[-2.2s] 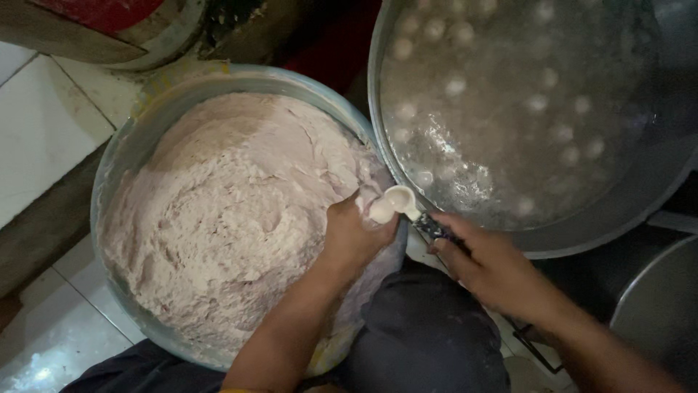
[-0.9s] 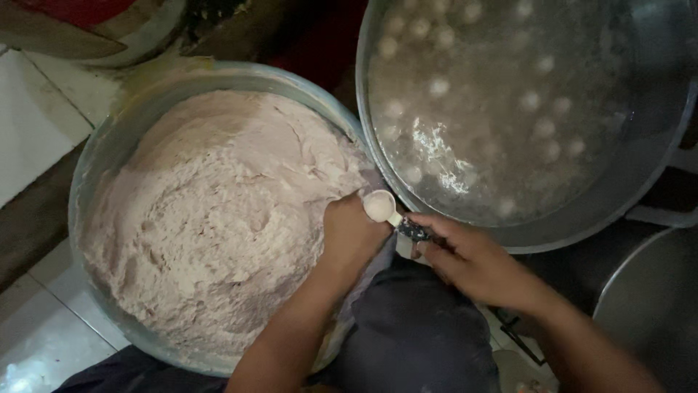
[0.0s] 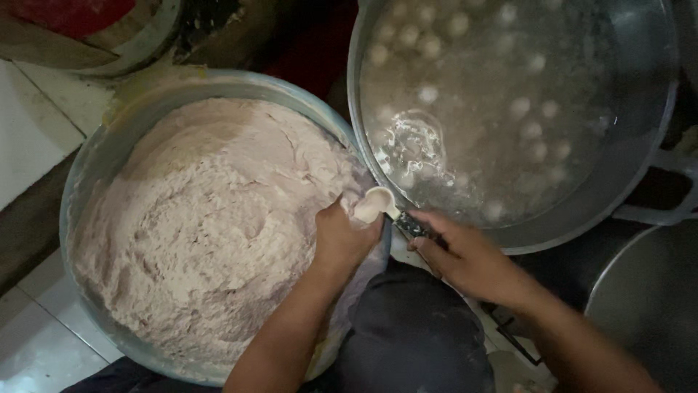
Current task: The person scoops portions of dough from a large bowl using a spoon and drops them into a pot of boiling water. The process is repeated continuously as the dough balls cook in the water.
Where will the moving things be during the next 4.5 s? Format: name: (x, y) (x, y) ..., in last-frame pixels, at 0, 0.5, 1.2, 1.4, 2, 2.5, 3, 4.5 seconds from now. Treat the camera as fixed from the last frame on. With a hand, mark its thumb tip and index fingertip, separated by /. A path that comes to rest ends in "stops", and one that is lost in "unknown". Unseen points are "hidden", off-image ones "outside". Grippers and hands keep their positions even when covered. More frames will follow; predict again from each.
white scoop spoon with black handle: (401, 219) (427, 156) (443, 149) (403, 203) (447, 138) (393, 218) (444, 133) (426, 157)
left hand: (382, 204)/(367, 197) (358, 204)/(307, 198) (372, 189)/(353, 177) (374, 192)/(358, 177) (384, 202)/(349, 185) (378, 199)/(368, 195) (382, 205)/(357, 197) (367, 200)/(354, 196)
right hand: (421, 243)/(407, 213) (435, 173)/(421, 160) (456, 178)/(449, 158) (425, 223)/(414, 199) (459, 164)/(456, 139) (413, 235)/(401, 213) (455, 155)/(453, 125) (447, 180)/(441, 165)

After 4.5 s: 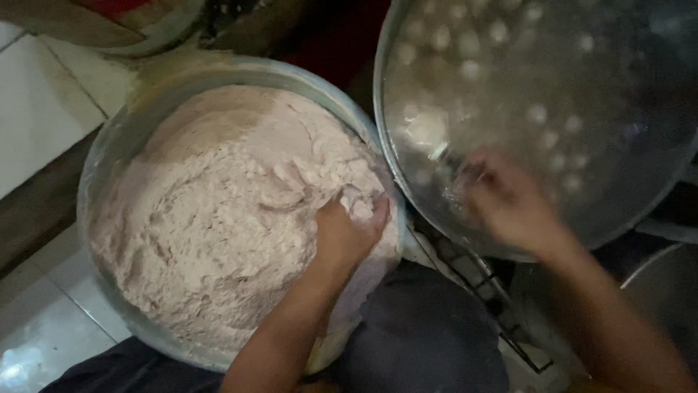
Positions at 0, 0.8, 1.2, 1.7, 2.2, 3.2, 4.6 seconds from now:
white scoop spoon with black handle: (446, 158) (481, 215) (434, 227) (438, 230) (549, 176) (483, 208) (428, 230)
left hand: (383, 197)/(370, 192) (403, 217)/(369, 203) (402, 218)/(383, 205) (399, 216)/(358, 180) (392, 199)/(378, 195) (407, 214)/(380, 203) (411, 224)/(398, 216)
right hand: (466, 183)/(461, 167) (494, 239)/(492, 214) (454, 252)/(445, 225) (462, 251)/(449, 224) (538, 213)/(551, 190) (491, 236)/(488, 207) (439, 254)/(427, 222)

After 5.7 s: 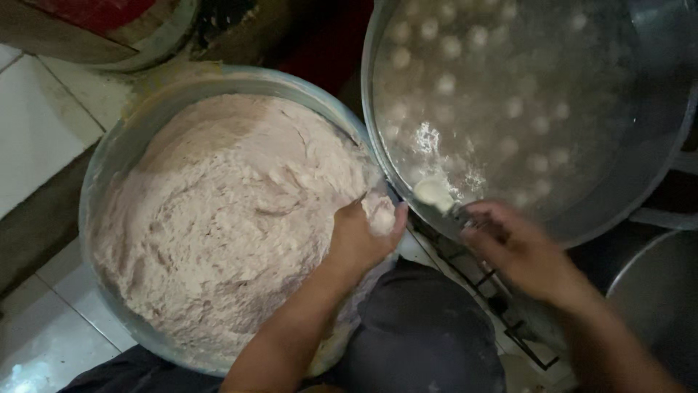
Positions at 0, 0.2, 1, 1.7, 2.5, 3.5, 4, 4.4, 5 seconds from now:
white scoop spoon with black handle: (456, 213) (421, 223) (390, 196) (474, 201) (513, 172) (433, 237) (435, 242) (417, 255) (434, 248)
left hand: (403, 211)/(390, 201) (405, 215)/(391, 205) (327, 205)/(305, 198) (72, 240)/(71, 234) (386, 214)/(357, 182) (389, 230)/(365, 214) (396, 226)/(380, 218) (395, 244)/(375, 225) (397, 231)/(382, 223)
right hand: (475, 232)/(468, 207) (437, 249)/(428, 220) (421, 234)/(409, 191) (465, 223)/(478, 201) (509, 197)/(513, 158) (450, 264)/(439, 229) (451, 266)/(446, 233) (434, 279)/(422, 245) (449, 274)/(444, 235)

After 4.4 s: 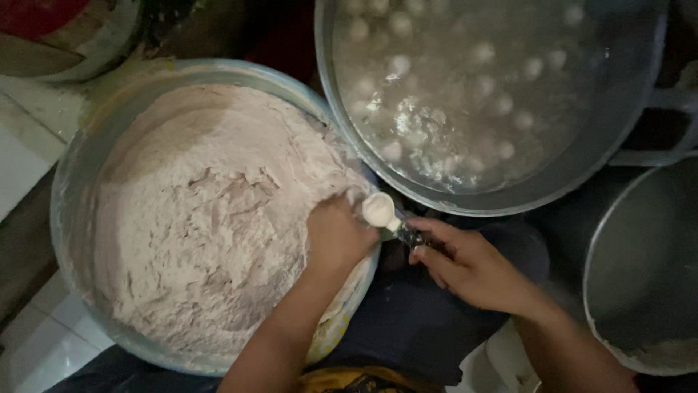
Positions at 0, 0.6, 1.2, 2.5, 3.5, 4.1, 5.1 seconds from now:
white scoop spoon with black handle: (402, 230) (419, 221) (446, 196) (470, 146) (409, 219) (471, 180) (470, 182)
left hand: (381, 223)/(360, 207) (381, 209)/(365, 203) (381, 213)/(355, 202) (365, 238)/(346, 223) (384, 211)/(368, 207) (387, 206)/(365, 201) (388, 208)/(366, 208)
right hand: (422, 251)/(407, 219) (437, 245)/(428, 207) (455, 223)/(451, 186) (476, 167)/(482, 150) (426, 246)/(417, 212) (476, 201)/(477, 171) (476, 211)/(479, 178)

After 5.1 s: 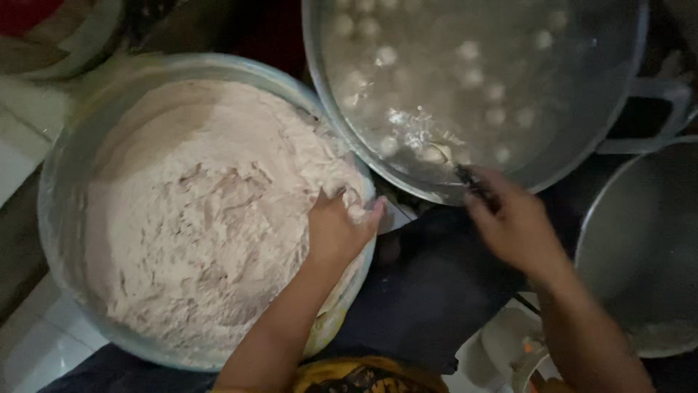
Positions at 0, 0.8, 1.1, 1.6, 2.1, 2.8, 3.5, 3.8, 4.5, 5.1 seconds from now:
white scoop spoon with black handle: (461, 172) (398, 220) (471, 132) (505, 124) (407, 208) (459, 167) (398, 226) (460, 170) (398, 215) (470, 111)
left hand: (382, 201)/(359, 201) (376, 214)/(343, 209) (368, 250)/(319, 247) (360, 178)/(323, 163) (377, 198)/(367, 193) (380, 194)/(362, 185) (386, 205)/(360, 200) (381, 199)/(358, 190) (377, 216)/(352, 210) (366, 191)/(326, 179)
right hand: (468, 201)/(471, 169) (418, 236)/(403, 213) (473, 157)/(475, 125) (509, 158)/(519, 129) (426, 228)/(418, 203) (468, 190)/(466, 157) (421, 246)/(407, 215) (470, 195)/(469, 161) (416, 234)/(402, 207) (479, 138)/(482, 112)

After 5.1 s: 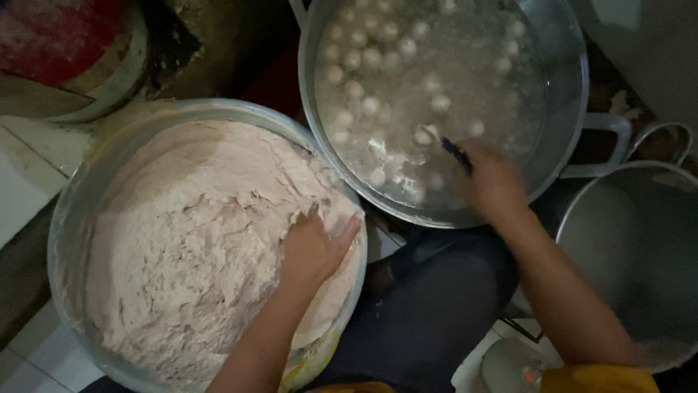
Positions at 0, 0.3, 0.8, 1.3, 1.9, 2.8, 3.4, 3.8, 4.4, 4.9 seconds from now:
white scoop spoon with black handle: (448, 146) (456, 172) (387, 245) (454, 186) (402, 239) (382, 247) (446, 129) (449, 131) (437, 135) (382, 228)
left hand: (357, 219)/(320, 210) (363, 214)/(348, 210) (372, 231)/(353, 226) (368, 216)/(353, 213) (376, 234)/(349, 224) (365, 236)/(347, 227) (325, 308)/(297, 288) (328, 244)/(294, 221) (338, 214)/(311, 192) (361, 225)/(348, 212)
right hand: (458, 169)/(459, 146) (458, 200)/(462, 178) (406, 259)/(394, 239) (458, 209)/(454, 186) (421, 257)/(408, 232) (395, 264)/(380, 238) (449, 147)/(457, 126) (455, 155)/(456, 137) (446, 171)/(442, 140) (395, 249)/(385, 219)

